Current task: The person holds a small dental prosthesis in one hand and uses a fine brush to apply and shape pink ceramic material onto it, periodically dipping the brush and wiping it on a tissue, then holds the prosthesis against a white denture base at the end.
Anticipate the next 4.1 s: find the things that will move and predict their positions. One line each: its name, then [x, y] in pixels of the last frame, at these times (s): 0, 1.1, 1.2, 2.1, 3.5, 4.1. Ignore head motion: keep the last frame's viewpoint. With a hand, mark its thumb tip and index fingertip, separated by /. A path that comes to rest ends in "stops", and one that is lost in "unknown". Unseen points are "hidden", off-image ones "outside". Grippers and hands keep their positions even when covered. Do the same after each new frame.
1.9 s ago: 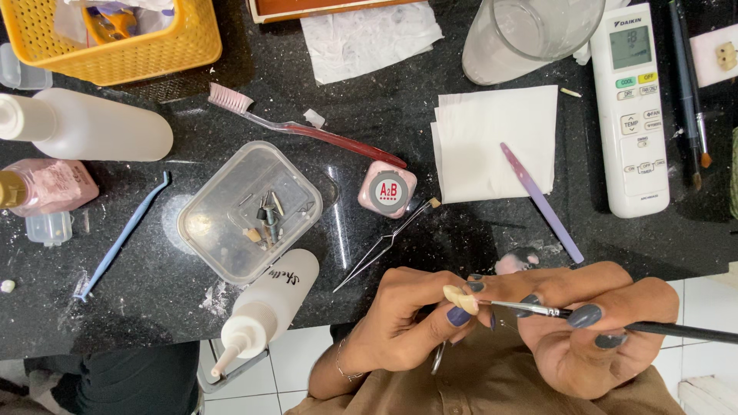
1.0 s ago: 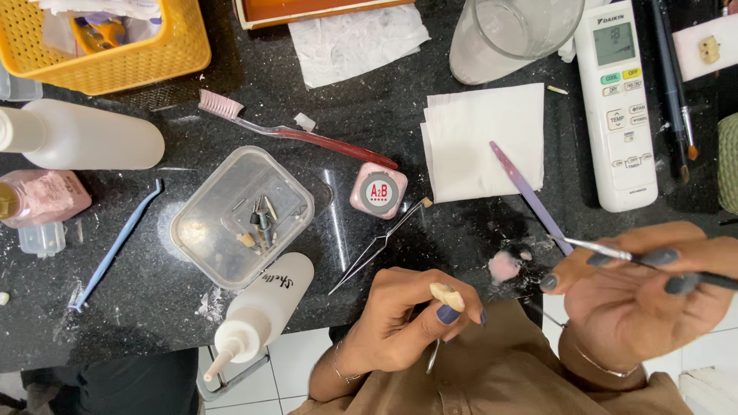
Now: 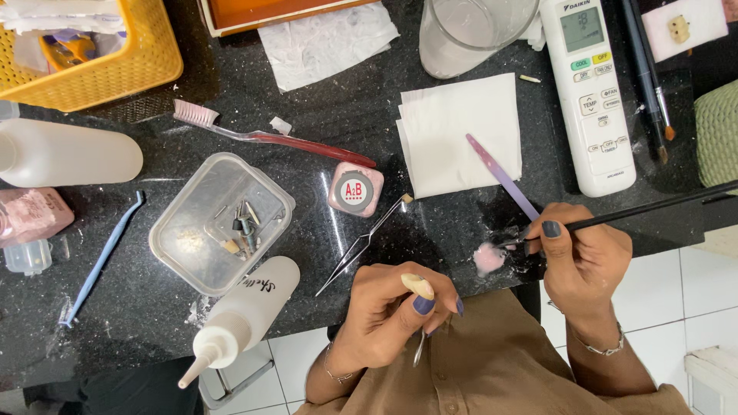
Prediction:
fine black-handled brush: [623, 214] [618, 265] [603, 270] [568, 300] [554, 301] [560, 294]
slim metal dental tool: [419, 347] [418, 351] [417, 352] [411, 347] [404, 343] [402, 343]
left hand: [429, 293]/[450, 301] [430, 293]/[450, 300] [427, 292]/[449, 301] [421, 291]/[448, 281] [410, 284]/[437, 274] [414, 290]/[439, 283]
right hand: [548, 217]/[536, 230] [591, 273]/[575, 264] [564, 280]/[559, 269] [533, 300]/[530, 280] [522, 300]/[518, 280] [531, 295]/[526, 278]

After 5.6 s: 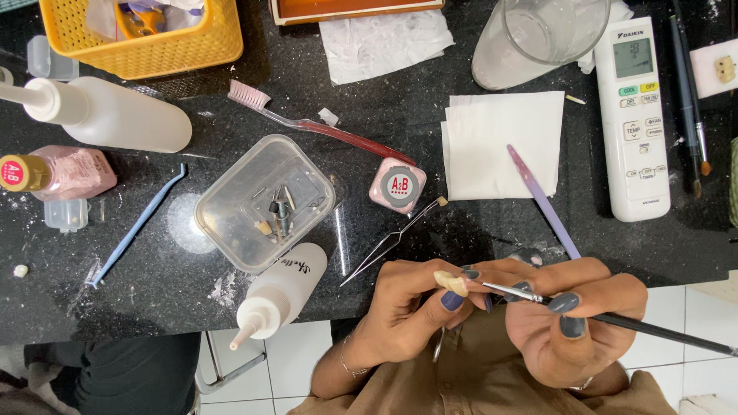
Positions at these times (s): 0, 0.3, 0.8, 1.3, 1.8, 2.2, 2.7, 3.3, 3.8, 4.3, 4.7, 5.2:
fine black-handled brush: [605, 317] [606, 317] [649, 281] [661, 262] [665, 237] [631, 298] [586, 317] [586, 321] [587, 324] [676, 279] [651, 257] [646, 247]
small cream dental prosthesis: [451, 282] [451, 282] [437, 281] [421, 260] [425, 259] [446, 277] [455, 284] [454, 284] [456, 284] [436, 271] stops
left hand: [454, 293]/[475, 292] [455, 294]/[474, 294] [450, 292]/[469, 298] [439, 274]/[461, 283] [441, 274]/[462, 283] [458, 285]/[476, 291] [464, 290]/[475, 295] [462, 291]/[477, 289] [462, 291]/[476, 287] [447, 281]/[466, 289] [444, 278]/[463, 286] [447, 276]/[464, 282]
right hand: [577, 313]/[575, 295] [580, 309]/[576, 293] [622, 271]/[591, 266] [586, 251]/[559, 259] [606, 242]/[574, 265] [595, 296]/[587, 284] [549, 315]/[555, 302] [544, 318]/[555, 305] [548, 319]/[556, 307] [654, 266]/[658, 256] [623, 248]/[628, 242] [612, 245]/[591, 253]

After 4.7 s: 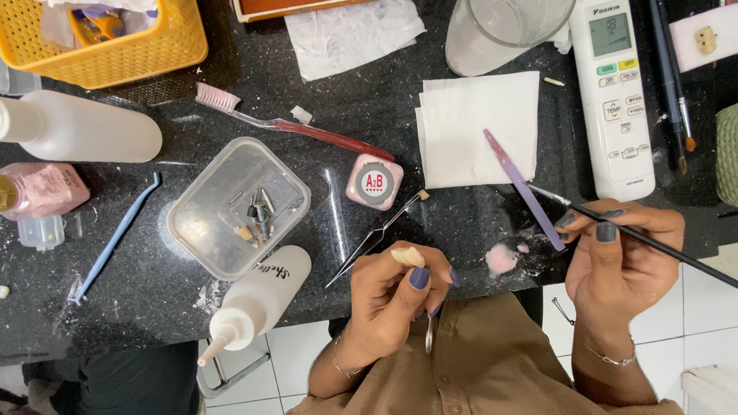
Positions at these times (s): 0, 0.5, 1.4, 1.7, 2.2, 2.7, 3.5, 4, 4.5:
fine black-handled brush: [634, 234] [629, 224] [630, 209] [629, 219] [630, 237] [676, 81] [577, 230] [527, 258] [561, 248]
small cream dental prosthesis: [408, 256] [413, 257] [415, 258] [415, 257] [413, 258] [410, 258] [392, 240] [405, 237] [416, 245]
left hand: [421, 269]/[444, 275] [425, 266]/[445, 271] [428, 268]/[449, 271] [427, 268]/[447, 272] [425, 269]/[445, 274] [425, 271]/[444, 275] [405, 255]/[428, 256] [416, 249]/[438, 253] [423, 262]/[442, 253]
right hand: [605, 226]/[611, 220] [595, 224]/[575, 233] [594, 215]/[572, 231] [595, 220]/[576, 231] [615, 233]/[591, 220] [700, 145]/[695, 130] [573, 221]/[552, 210] [523, 261]/[521, 242] [547, 242]/[539, 209]

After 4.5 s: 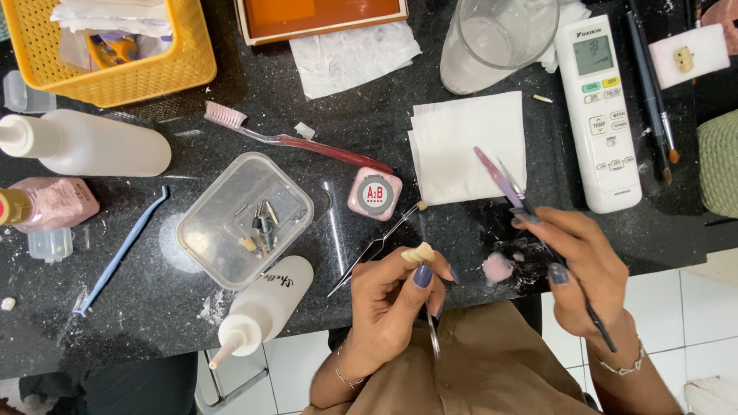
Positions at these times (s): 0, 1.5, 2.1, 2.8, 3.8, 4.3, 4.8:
fine black-handled brush: [556, 256] [537, 8] [550, 232] [527, 249] [666, 255] [653, 42] [565, 221]
small cream dental prosthesis: [417, 254] [414, 260] [414, 261] [416, 260] [412, 264] [413, 265] [395, 275]
slim metal dental tool: [434, 334] [438, 341] [436, 338] [435, 339] [440, 342] [434, 344] [426, 352]
left hand: [425, 269]/[443, 261] [423, 277]/[435, 254] [423, 277]/[436, 252] [425, 278]/[437, 249] [424, 279]/[436, 257] [422, 279]/[439, 267] [410, 289]/[431, 293]
right hand: [542, 251]/[534, 218] [542, 32]/[554, 23] [538, 225]/[525, 207] [518, 261]/[514, 236] [656, 241]/[636, 221] [557, 38]/[582, 41] [564, 212]/[555, 203]

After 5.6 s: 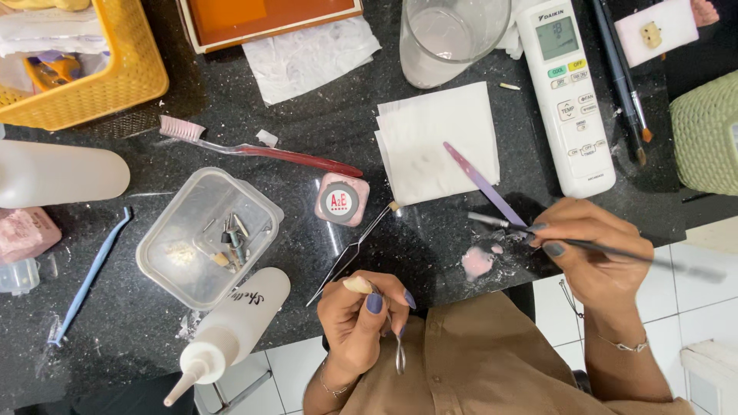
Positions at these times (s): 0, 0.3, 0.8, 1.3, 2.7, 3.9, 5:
fine black-handled brush: [597, 247] [622, 215] [613, 215] [610, 212] [503, 303] [497, 308] [497, 316]
small cream dental prosthesis: [359, 285] [358, 286] [358, 287] [358, 287] [376, 295] stops
slim metal dental tool: [400, 354] [402, 355] [401, 355] [400, 356] [391, 360] stops
left hand: [376, 294]/[397, 295] [378, 293]/[400, 295] [376, 297]/[397, 296] [377, 296]/[399, 297] [384, 304]/[408, 304] stops
right hand: [548, 235]/[542, 228] [564, 228]/[546, 232] [552, 227]/[539, 229] [549, 227]/[536, 229] [466, 308]/[468, 302] [466, 315]/[465, 308] [457, 319]/[466, 312]

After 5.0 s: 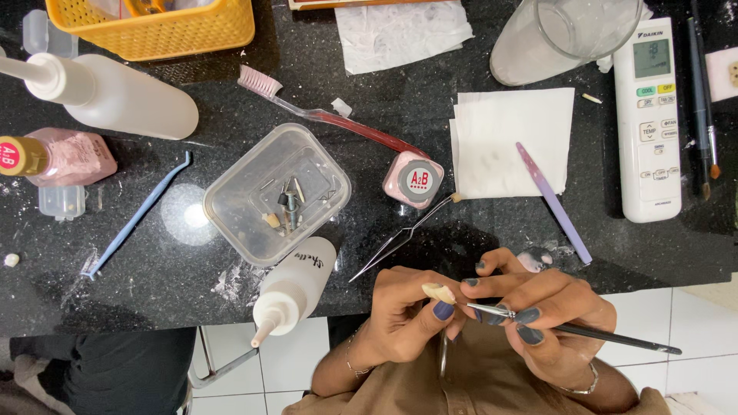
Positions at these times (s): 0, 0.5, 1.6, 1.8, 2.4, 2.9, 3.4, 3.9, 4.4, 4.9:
fine black-handled brush: [568, 327] [569, 327] [690, 237] [689, 236] [680, 224] [598, 335] [590, 336] [585, 337] stops
small cream dental prosthesis: [438, 293] [439, 293] [437, 272] [437, 272] [437, 272] [455, 289] stops
left hand: [451, 302]/[464, 307] [451, 302]/[465, 307] [451, 288]/[469, 298] [451, 289]/[469, 300] [451, 289]/[470, 298] [466, 303]/[484, 301] stops
right hand: [523, 324]/[532, 319] [523, 323]/[530, 320] [581, 243]/[571, 256] [577, 245]/[569, 255] [594, 248]/[578, 262] [557, 330]/[554, 314] [548, 329]/[544, 319] [541, 328]/[537, 319] [542, 332]/[540, 320] [546, 334]/[545, 317]

